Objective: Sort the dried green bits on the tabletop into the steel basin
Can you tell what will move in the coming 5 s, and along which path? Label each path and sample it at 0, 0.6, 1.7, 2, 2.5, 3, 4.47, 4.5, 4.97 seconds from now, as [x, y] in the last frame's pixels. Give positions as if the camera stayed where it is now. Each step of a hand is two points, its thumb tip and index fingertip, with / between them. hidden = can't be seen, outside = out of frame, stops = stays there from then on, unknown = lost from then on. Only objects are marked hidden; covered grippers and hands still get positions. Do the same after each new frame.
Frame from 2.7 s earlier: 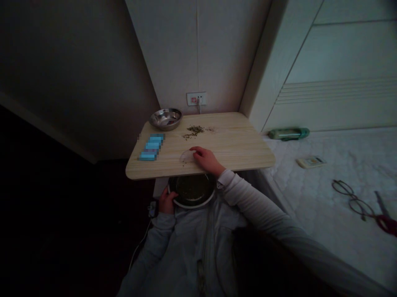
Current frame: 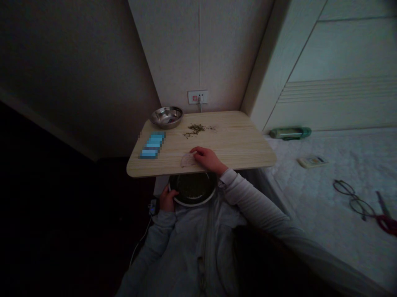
clear round plastic lid: [188, 160] [188, 166] [204, 142] [213, 134] [211, 127] [189, 132] [187, 138] stops
right hand: [196, 155]/[191, 153] [195, 159]/[189, 158] [210, 141]/[212, 140] [218, 132]/[220, 132] [215, 127]/[216, 126] [194, 130]/[193, 129] [195, 141]/[191, 139] stops

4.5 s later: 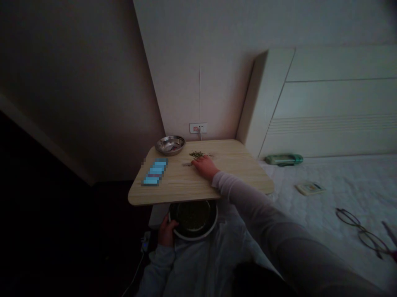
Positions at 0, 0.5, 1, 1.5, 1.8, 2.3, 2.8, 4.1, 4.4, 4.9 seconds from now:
clear round plastic lid: [189, 164] [187, 165] [184, 167] [188, 164] [189, 163] [187, 165] [185, 165] [181, 174] [184, 181] [186, 180]
right hand: [196, 167]/[193, 165] [196, 167]/[192, 165] [193, 169]/[189, 168] [194, 163]/[193, 161] [195, 159]/[193, 157] [193, 161]/[190, 160] [190, 161]/[188, 160] [191, 177]/[186, 176] [195, 185]/[189, 183] [193, 176]/[189, 176]

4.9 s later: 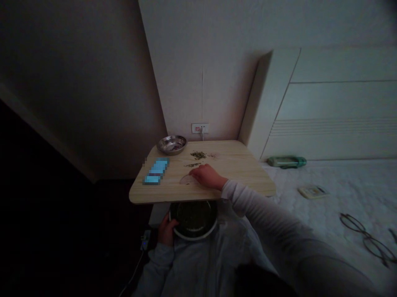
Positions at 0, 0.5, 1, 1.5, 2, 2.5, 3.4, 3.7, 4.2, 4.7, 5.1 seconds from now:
clear round plastic lid: [187, 180] [186, 182] [187, 196] [195, 186] [206, 160] [204, 159] [201, 164] [202, 163] [200, 165] stops
right hand: [194, 176]/[190, 176] [193, 177]/[192, 178] [194, 190]/[192, 191] [202, 181]/[198, 182] [210, 158]/[208, 157] [210, 158]/[209, 156] [207, 162]/[204, 161] [208, 161]/[205, 161] [207, 163]/[204, 163] stops

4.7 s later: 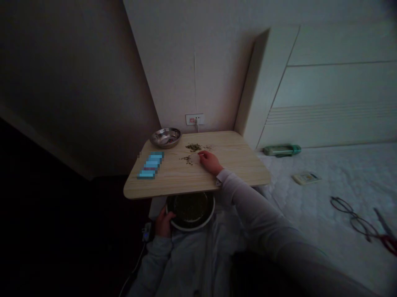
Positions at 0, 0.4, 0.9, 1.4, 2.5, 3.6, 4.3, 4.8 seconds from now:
clear round plastic lid: [194, 158] [193, 160] [192, 160] [190, 164] [176, 171] [188, 179] [199, 166] [198, 172]
right hand: [201, 156]/[198, 155] [200, 156]/[197, 155] [199, 157]/[195, 157] [197, 160]/[194, 160] [187, 170]/[181, 169] [198, 178]/[193, 178] [207, 166]/[204, 162] [207, 172]/[204, 169]

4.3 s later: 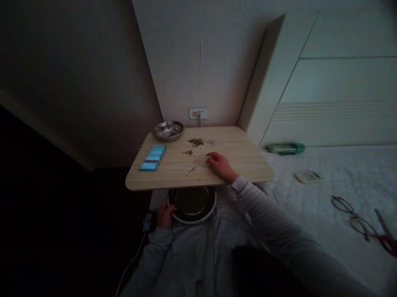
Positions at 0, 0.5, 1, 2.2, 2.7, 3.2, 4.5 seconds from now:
clear round plastic lid: [201, 161] [200, 166] [210, 178] [196, 165] [191, 169] [190, 172] [192, 173]
right hand: [209, 161]/[206, 157] [209, 167]/[206, 164] [219, 178]/[216, 174] [205, 163]/[202, 161] [200, 168]/[197, 165] [198, 171]/[195, 167] [200, 170]/[197, 168]

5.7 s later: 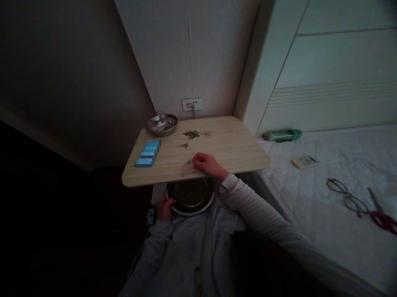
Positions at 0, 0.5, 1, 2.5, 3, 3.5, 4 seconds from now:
clear round plastic lid: [188, 167] [193, 156] [194, 159] [192, 162] [192, 162] [191, 163] [188, 164]
right hand: [196, 165]/[193, 163] [201, 156]/[198, 153] [202, 156]/[200, 155] [200, 159]/[198, 157] [200, 158]/[198, 157] [199, 160]/[196, 158] [197, 162]/[194, 159]

